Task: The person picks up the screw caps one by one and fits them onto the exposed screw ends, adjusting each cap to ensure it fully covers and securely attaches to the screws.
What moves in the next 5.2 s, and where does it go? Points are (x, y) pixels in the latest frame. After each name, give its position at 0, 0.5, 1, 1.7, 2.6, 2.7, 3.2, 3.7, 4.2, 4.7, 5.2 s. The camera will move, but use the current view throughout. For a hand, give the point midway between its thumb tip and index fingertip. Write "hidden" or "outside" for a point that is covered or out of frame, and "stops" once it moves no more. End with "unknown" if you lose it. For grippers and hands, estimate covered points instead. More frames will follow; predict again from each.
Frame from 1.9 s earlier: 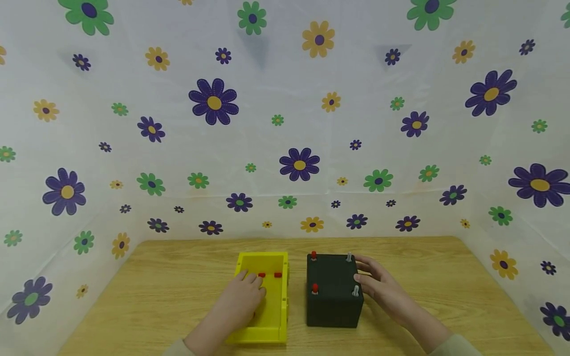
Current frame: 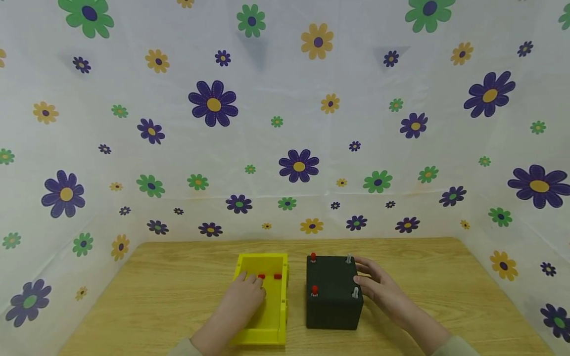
left hand: (248, 291) (243, 289) (240, 286) (244, 284) (251, 279) (252, 279) (254, 277) (256, 274) (259, 272) (263, 270) (267, 269)

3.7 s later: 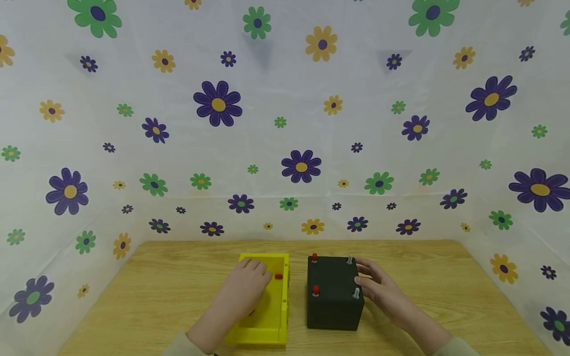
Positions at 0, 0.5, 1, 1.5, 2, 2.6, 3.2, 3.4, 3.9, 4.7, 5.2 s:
left hand: (258, 274) (261, 273) (265, 270) (270, 269) (273, 270) (280, 265) (288, 264) (291, 263) (301, 262) (317, 268) (326, 270)

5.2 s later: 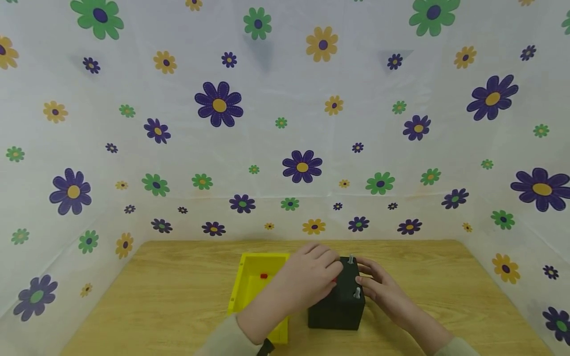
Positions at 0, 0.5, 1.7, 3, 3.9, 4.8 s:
red screw cap: (334, 282) (342, 283) (357, 284) (359, 292) hidden (359, 291)
left hand: (327, 270) (333, 273) (347, 276) (349, 281) (351, 283) (341, 278)

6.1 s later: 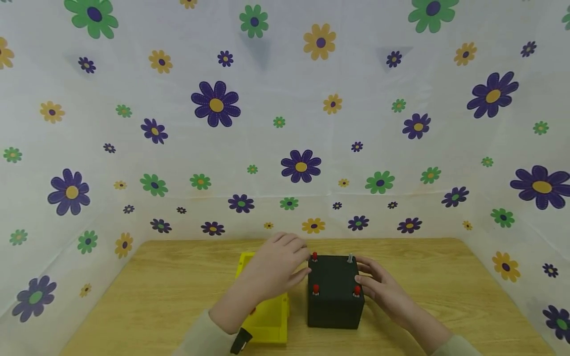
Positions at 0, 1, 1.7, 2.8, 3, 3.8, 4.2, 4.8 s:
left hand: (300, 259) (278, 267) (267, 273) (260, 284) (260, 284) (255, 289) (254, 291) (249, 295)

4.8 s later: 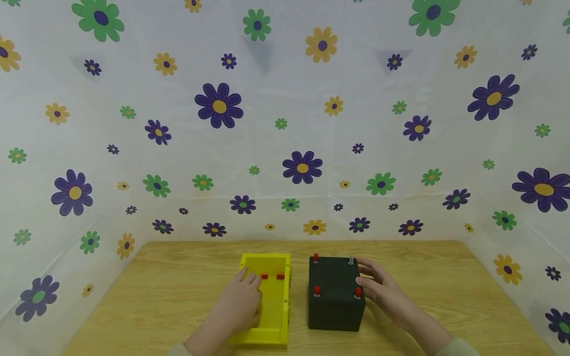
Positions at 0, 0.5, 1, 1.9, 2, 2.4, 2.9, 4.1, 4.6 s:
red screw cap: hidden hidden hidden (262, 295) (263, 294) (265, 290) (268, 283) (284, 271) (289, 269)
left hand: (251, 296) (249, 296) (251, 291) (260, 284) (261, 283) (260, 280) (264, 275) (277, 264) (283, 262)

